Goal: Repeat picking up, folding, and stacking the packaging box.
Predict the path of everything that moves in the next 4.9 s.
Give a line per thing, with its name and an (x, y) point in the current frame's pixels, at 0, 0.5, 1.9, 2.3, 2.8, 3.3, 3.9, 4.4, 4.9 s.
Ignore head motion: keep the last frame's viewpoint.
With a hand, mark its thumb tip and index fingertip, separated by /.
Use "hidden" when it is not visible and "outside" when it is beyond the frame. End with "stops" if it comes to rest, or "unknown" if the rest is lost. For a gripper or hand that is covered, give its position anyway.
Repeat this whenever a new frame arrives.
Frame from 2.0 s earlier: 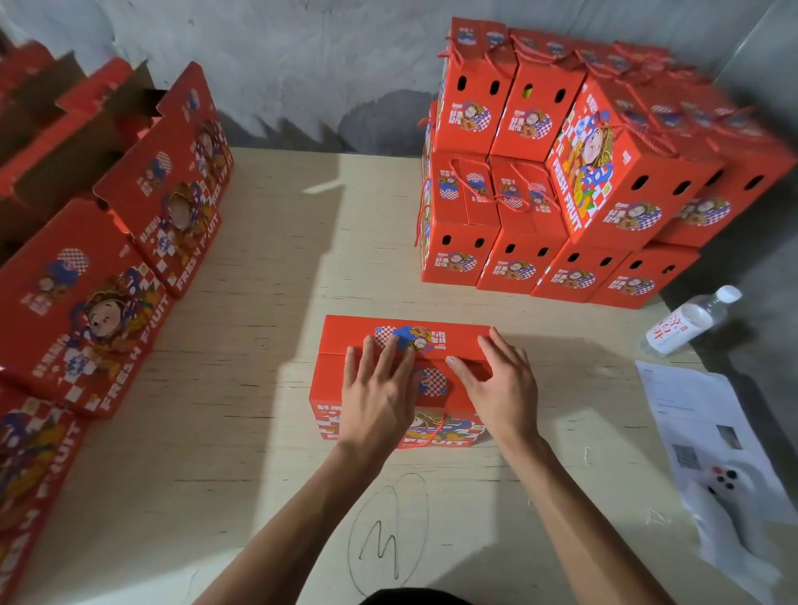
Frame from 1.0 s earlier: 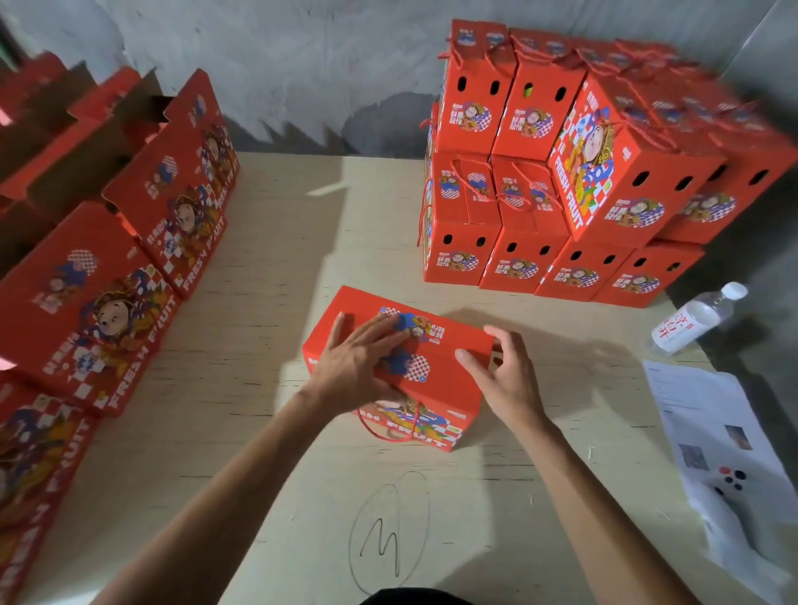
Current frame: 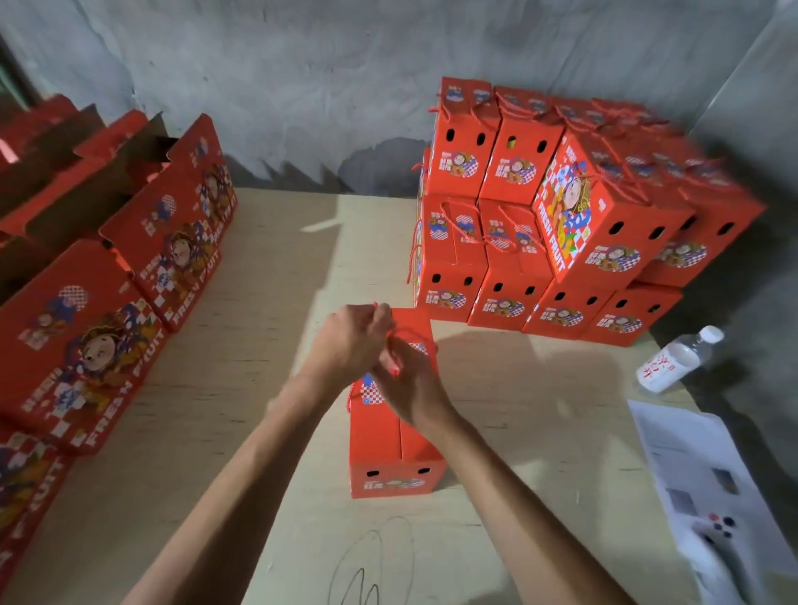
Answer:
red fruit gift box with rope handles: (395, 412) (401, 406) (569, 163) (560, 184) (542, 206) stops
red fruit gift box with rope handles: (27, 493) (27, 493) (27, 493) (27, 493) (27, 493) (27, 493) outside (11, 565) (347, 442)
left hand: (382, 306)/(387, 333) (379, 370)/(367, 367) (564, 188)/(533, 163) (557, 174)/(528, 163) (416, 208)/(408, 190) outside outside (125, 539)/(124, 540) (386, 479)/(396, 488)
right hand: (368, 361)/(374, 370) (395, 282)/(403, 310) (594, 70)/(588, 84) (571, 124)/(583, 119) (416, 177)/(427, 159) outside/(23, 285) outside (127, 488)/(162, 486) (392, 455)/(425, 450)

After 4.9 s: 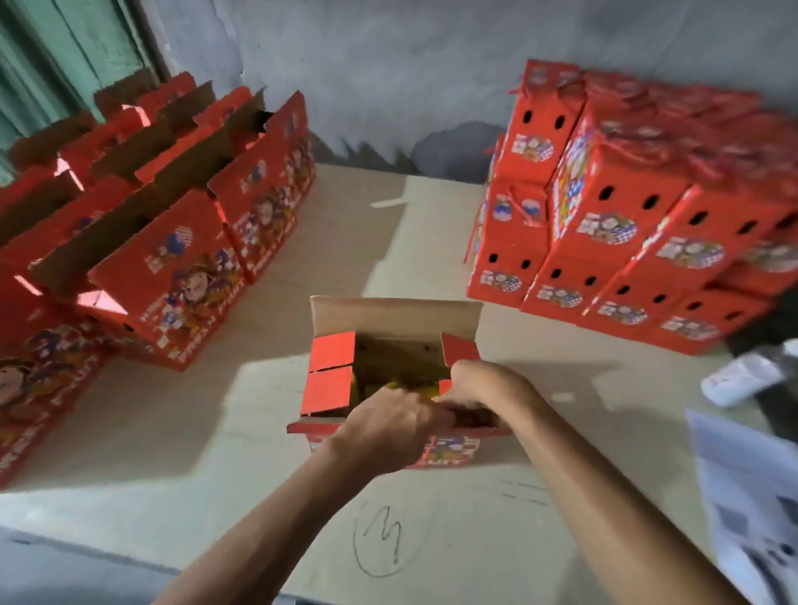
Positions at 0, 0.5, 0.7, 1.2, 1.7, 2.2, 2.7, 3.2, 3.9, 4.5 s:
red fruit gift box with rope handles: (393, 384) (434, 391) (443, 396) (445, 397) (443, 411) (444, 406) (444, 411) (440, 417) (435, 416) (435, 410)
left hand: (424, 414)/(432, 426) (483, 450)/(456, 438) (443, 411)/(429, 427) (372, 350)/(373, 334) (406, 392)/(378, 324) (410, 376)/(396, 328) (411, 375)/(398, 326) (338, 339)/(330, 324) (332, 392)/(374, 371) (366, 410)/(372, 375)
right hand: (431, 403)/(463, 404) (581, 424)/(584, 386) (532, 394)/(524, 388) (521, 376)/(557, 331) (489, 402)/(519, 367) (494, 391)/(532, 371) (515, 390)/(506, 370) (513, 390)/(506, 366) (530, 428)/(515, 401) (484, 463)/(512, 424)

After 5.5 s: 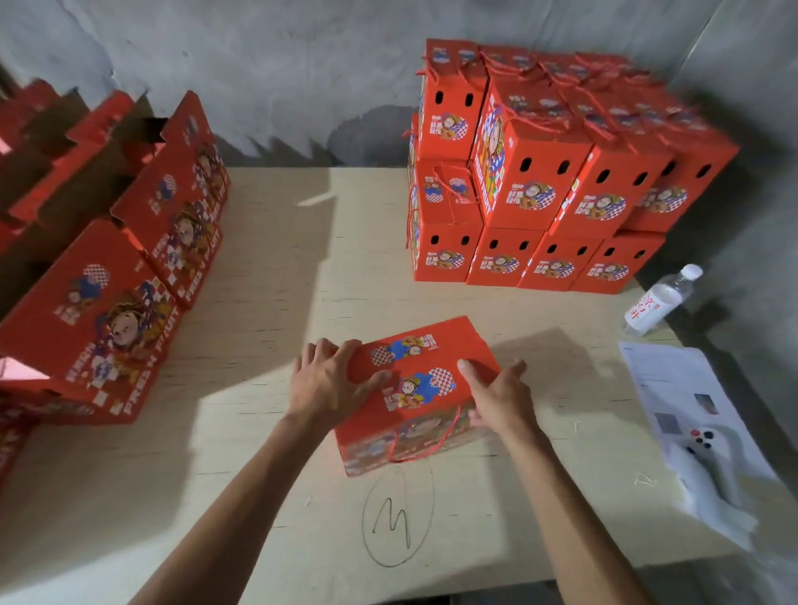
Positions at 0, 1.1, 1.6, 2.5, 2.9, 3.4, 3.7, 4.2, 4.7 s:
left hand: (389, 371)/(357, 346) (345, 368)/(342, 363) (332, 355)/(337, 342) (349, 360)/(334, 357) (352, 359)/(344, 357) (374, 367)/(372, 364) (414, 368)/(408, 373) (446, 365)/(435, 341) (459, 381)/(437, 340)
right hand: (463, 359)/(511, 367) (363, 363)/(364, 333) (369, 360)/(367, 326) (411, 374)/(412, 348) (416, 375)/(411, 350) (431, 380)/(433, 357) (450, 379)/(448, 356) (476, 376)/(496, 353) (480, 373)/(494, 357)

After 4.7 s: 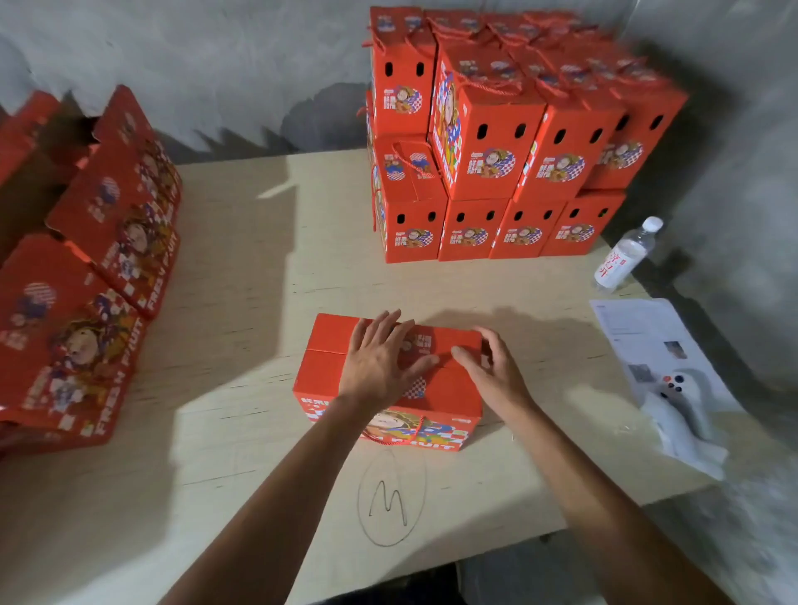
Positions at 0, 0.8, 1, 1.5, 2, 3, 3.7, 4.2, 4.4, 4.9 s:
red fruit gift box with rope handles: (390, 379) (351, 402) (347, 406) (345, 409) (334, 266) (417, 110) (418, 123) stops
red fruit gift box with rope handles: (56, 339) (56, 339) (56, 339) (56, 339) (56, 339) (56, 339) (56, 339) outside (21, 358) (227, 350)
left hand: (436, 356)/(411, 319) (262, 364)/(331, 392) (231, 362)/(250, 364) (272, 310)/(252, 313) (284, 198)/(271, 222) (395, 90)/(398, 109) (148, 216)/(168, 219) (28, 321)/(10, 323) (74, 323)/(61, 330) (220, 355)/(240, 351)
right hand: (457, 347)/(469, 329) (375, 395)/(385, 388) (346, 347)/(345, 347) (273, 354)/(275, 363) (291, 93)/(302, 103) (409, 81)/(402, 77) (170, 220)/(150, 197) (79, 343)/(71, 312) (100, 293)/(91, 267) (237, 325)/(245, 336)

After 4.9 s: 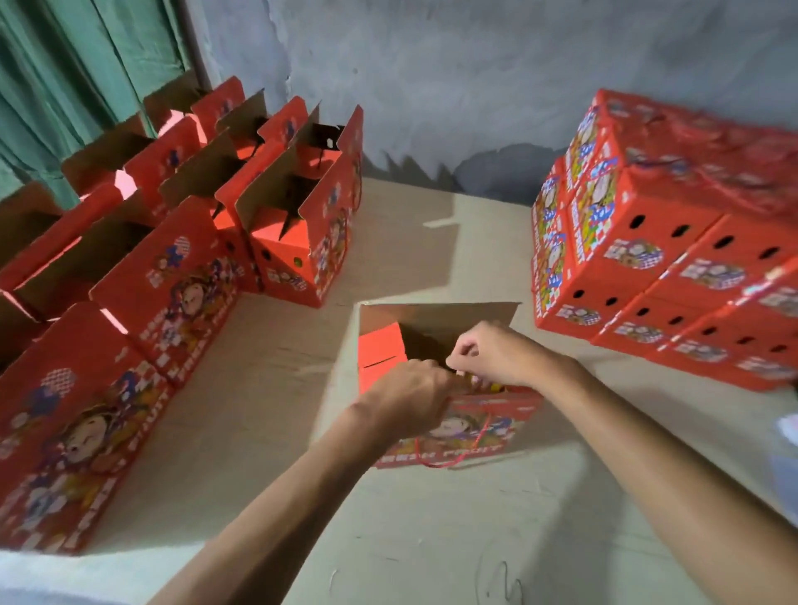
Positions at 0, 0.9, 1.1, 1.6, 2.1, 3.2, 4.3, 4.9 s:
red fruit gift box with rope handles: (443, 384) (518, 417) (509, 416) (517, 424) (506, 431) (564, 414) (508, 427) (506, 432)
left hand: (445, 390)/(457, 391) (468, 395)/(446, 365) (456, 374)/(434, 355) (460, 375)/(433, 326) (480, 406)/(463, 367) (562, 492)/(555, 468) (504, 389)/(473, 416) (529, 401)/(502, 428)
right hand: (454, 362)/(458, 375) (595, 419)/(614, 386) (601, 385)/(606, 364) (566, 393)/(612, 367) (536, 408)/(561, 376) (519, 369)/(524, 374) (546, 399)/(562, 442) (575, 392)/(572, 418)

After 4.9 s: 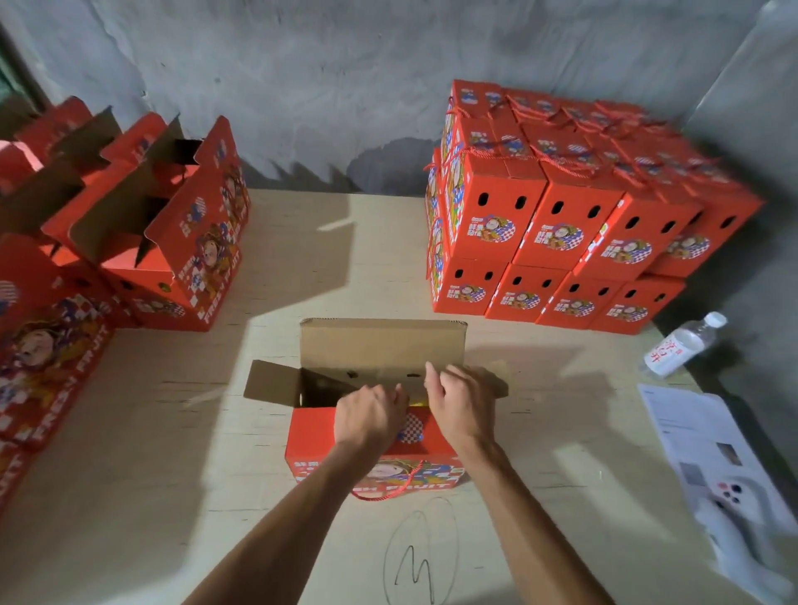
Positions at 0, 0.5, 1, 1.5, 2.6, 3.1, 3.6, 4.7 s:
left hand: (399, 383)/(382, 414) (401, 379)/(379, 414) (344, 383)/(319, 354) (357, 396)/(331, 356) (353, 408)/(340, 408) (301, 407)/(297, 387) (298, 398)/(302, 388) (313, 398)/(313, 400)
right hand: (435, 366)/(439, 390) (514, 374)/(495, 369) (428, 397)/(431, 415) (426, 395)/(434, 418) (452, 387)/(453, 373) (434, 403)/(452, 373) (415, 407)/(438, 377) (349, 400)/(333, 383)

